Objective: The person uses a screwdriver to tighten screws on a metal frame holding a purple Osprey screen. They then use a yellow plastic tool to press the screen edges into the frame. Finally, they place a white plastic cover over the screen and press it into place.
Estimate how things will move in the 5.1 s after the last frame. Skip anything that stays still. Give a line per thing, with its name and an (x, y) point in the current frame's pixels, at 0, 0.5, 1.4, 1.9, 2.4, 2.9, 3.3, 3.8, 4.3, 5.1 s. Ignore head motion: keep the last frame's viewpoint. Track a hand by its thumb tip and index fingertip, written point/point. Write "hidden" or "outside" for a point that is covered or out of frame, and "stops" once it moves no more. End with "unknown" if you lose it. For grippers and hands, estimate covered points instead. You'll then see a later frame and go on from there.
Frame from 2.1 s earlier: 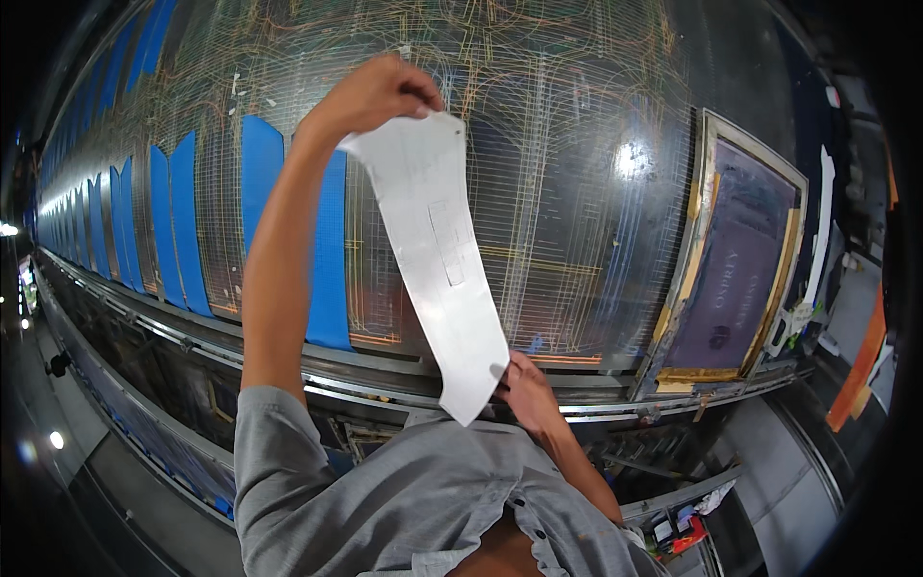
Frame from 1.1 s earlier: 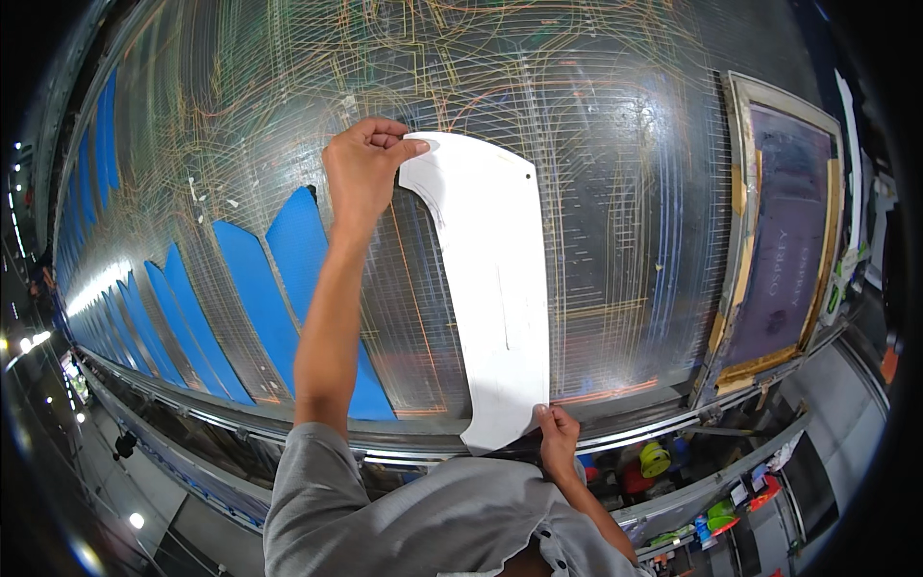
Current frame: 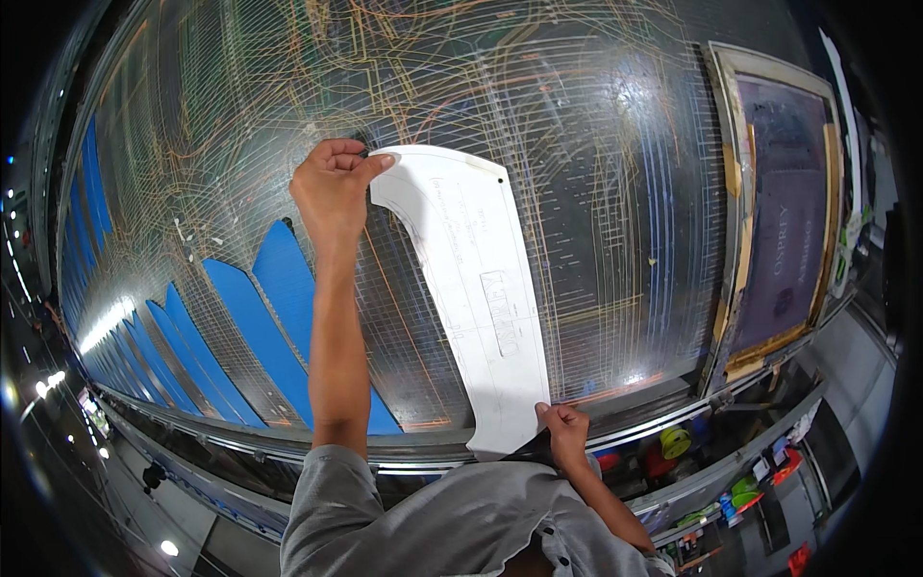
white curved pattern template: (483, 296) (480, 292) (495, 319) (492, 318) (495, 324) (492, 325) (491, 331) (488, 322) (482, 294) (479, 280)

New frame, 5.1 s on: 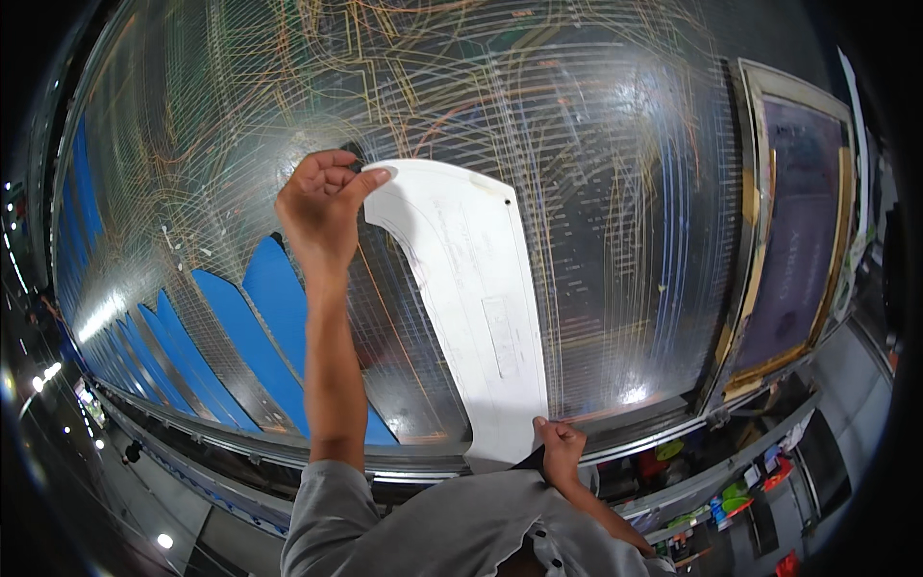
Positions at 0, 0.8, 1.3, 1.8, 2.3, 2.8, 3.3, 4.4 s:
white curved pattern template: (483, 310) (484, 320) (483, 313) (488, 314) (487, 325) (486, 319) (489, 321) (491, 339)
left hand: (382, 171)/(353, 159) (388, 177)/(358, 166) (434, 211)/(394, 166) (496, 270)/(497, 220) (466, 226)/(455, 172) (453, 174)/(440, 165) (464, 178)/(449, 170) (460, 178)/(439, 172)

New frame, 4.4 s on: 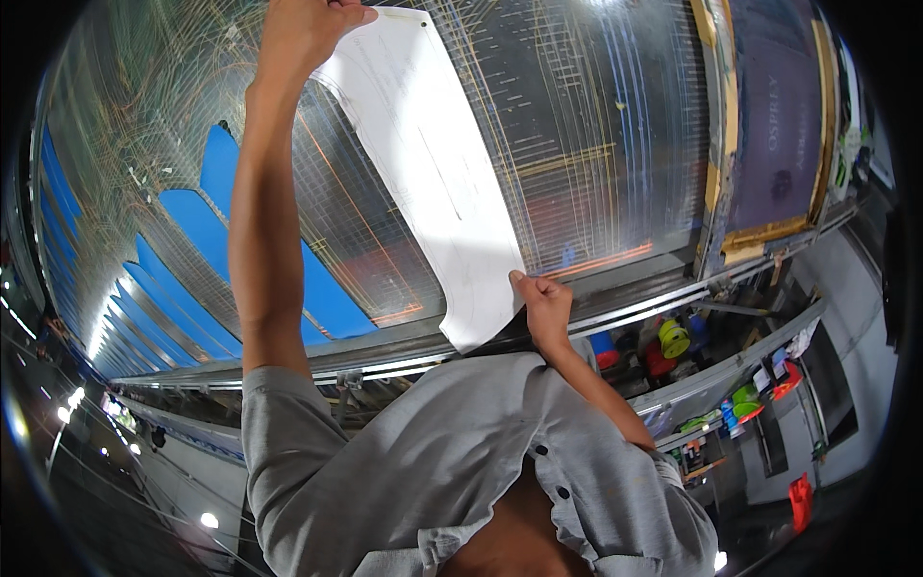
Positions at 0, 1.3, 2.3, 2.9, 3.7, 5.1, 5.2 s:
white curved pattern template: (436, 166) (453, 209) (451, 192) (448, 176) (446, 147) (485, 215) (485, 215)
left hand: (370, 12)/(350, 12) (513, 239)/(474, 153) (517, 261)/(474, 166) (507, 136)/(435, 63) (482, 97)/(397, 29) (500, 315)/(493, 312) (506, 329)/(499, 327)
right hand: (515, 272)/(525, 304) (519, 289)/(526, 309) (520, 306)/(546, 313) (520, 300)/(549, 310) (524, 289)/(549, 294) (824, 299)/(820, 295) (829, 294)/(824, 290)

